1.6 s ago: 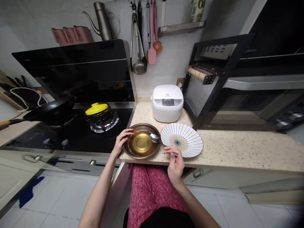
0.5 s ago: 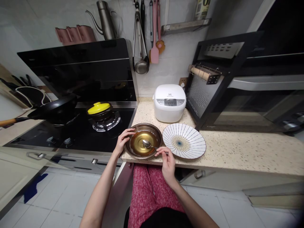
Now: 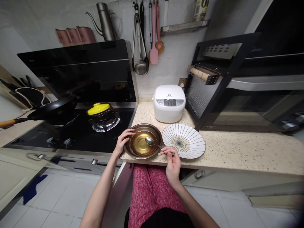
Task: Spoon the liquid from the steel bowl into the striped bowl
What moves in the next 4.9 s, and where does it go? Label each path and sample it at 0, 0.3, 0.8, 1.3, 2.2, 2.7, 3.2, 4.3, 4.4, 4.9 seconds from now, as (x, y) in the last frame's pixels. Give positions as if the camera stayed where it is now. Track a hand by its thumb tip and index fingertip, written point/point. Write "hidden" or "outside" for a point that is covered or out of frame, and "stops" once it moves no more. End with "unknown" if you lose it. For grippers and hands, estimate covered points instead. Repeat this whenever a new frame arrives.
metal spoon: (156, 145) (165, 142) (174, 141) (175, 141) (158, 146) (154, 148) (153, 147) (176, 142) stops
right hand: (169, 151)/(164, 153) (178, 150)/(173, 151) (185, 151)/(179, 152) (181, 155)/(175, 152) (167, 156)/(162, 157) (162, 153)/(157, 155) (165, 152)/(160, 154) (187, 151)/(181, 151) (185, 152)/(179, 152) (181, 154)/(174, 151)

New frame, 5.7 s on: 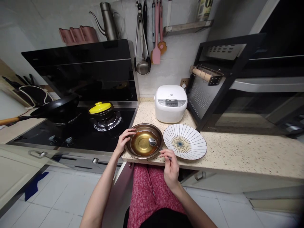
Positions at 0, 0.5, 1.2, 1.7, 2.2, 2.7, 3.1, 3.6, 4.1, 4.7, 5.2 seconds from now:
metal spoon: (158, 148) (154, 147) (155, 146) (162, 145) (179, 142) (177, 142) (176, 143) (155, 148) (153, 148) (154, 147) (165, 144)
right hand: (167, 156)/(161, 158) (162, 152)/(158, 153) (167, 153)/(162, 153) (175, 152)/(171, 153) (190, 151)/(185, 151) (184, 155)/(178, 151) (184, 154)/(178, 153) (163, 155)/(158, 156) (163, 151)/(159, 153) (168, 152)/(164, 154) (180, 151)/(175, 152)

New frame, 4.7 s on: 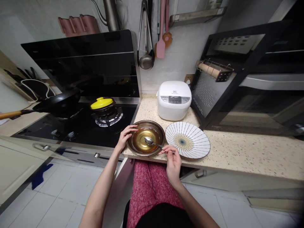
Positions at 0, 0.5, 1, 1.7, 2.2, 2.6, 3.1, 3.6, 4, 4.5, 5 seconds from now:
metal spoon: (156, 144) (167, 142) (180, 141) (176, 140) (163, 145) (156, 145) (154, 146) (157, 144) (163, 143) (177, 139) (183, 141)
right hand: (170, 150)/(165, 151) (182, 149)/(178, 150) (193, 150)/(187, 150) (181, 155)/(174, 151) (173, 155)/(167, 156) (165, 151)/(160, 153) (165, 150)/(161, 151) (171, 150)/(166, 152) (177, 149)/(173, 150) (192, 148)/(188, 148) (192, 152)/(187, 151)

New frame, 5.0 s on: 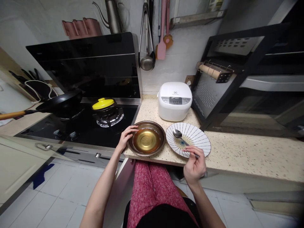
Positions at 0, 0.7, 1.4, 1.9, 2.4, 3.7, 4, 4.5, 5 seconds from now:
metal spoon: (184, 141) (183, 141) (178, 142) (159, 146) (156, 146) (176, 141) (180, 142) (180, 141) (176, 142)
right hand: (193, 153)/(187, 151) (189, 154)/(183, 150) (187, 154)/(182, 152) (168, 154)/(162, 156) (164, 151)/(160, 152) (190, 150)/(186, 150) (191, 151)/(185, 151) (186, 155)/(179, 151) (186, 154)/(180, 152)

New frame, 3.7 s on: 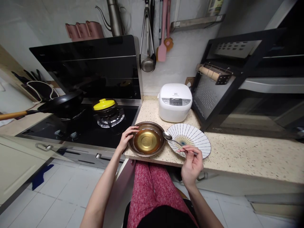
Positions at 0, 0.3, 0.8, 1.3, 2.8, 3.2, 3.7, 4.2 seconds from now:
metal spoon: (176, 142) (180, 143) (180, 141) (177, 143) (158, 145) (163, 144) (175, 141) (182, 142)
right hand: (191, 150)/(186, 150) (191, 152)/(185, 152) (186, 155)/(179, 152) (186, 155)/(181, 153) (170, 152)/(165, 154) (175, 152)/(170, 154) (190, 150)/(184, 150) (191, 153)/(185, 151)

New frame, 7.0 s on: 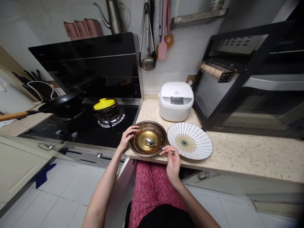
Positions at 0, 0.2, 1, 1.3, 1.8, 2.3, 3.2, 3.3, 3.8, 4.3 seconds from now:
metal spoon: (157, 146) (158, 146) (162, 144) (169, 143) (179, 141) (185, 142) (178, 144) (172, 145) (159, 146) (157, 147)
right hand: (170, 151)/(165, 152) (171, 151)/(167, 153) (178, 151)/(173, 152) (184, 150)/(179, 151) (196, 150)/(191, 151) (194, 154)/(188, 152) (189, 156)/(183, 155) (184, 156)/(178, 156) (167, 153)/(162, 155) (168, 152)/(163, 154)

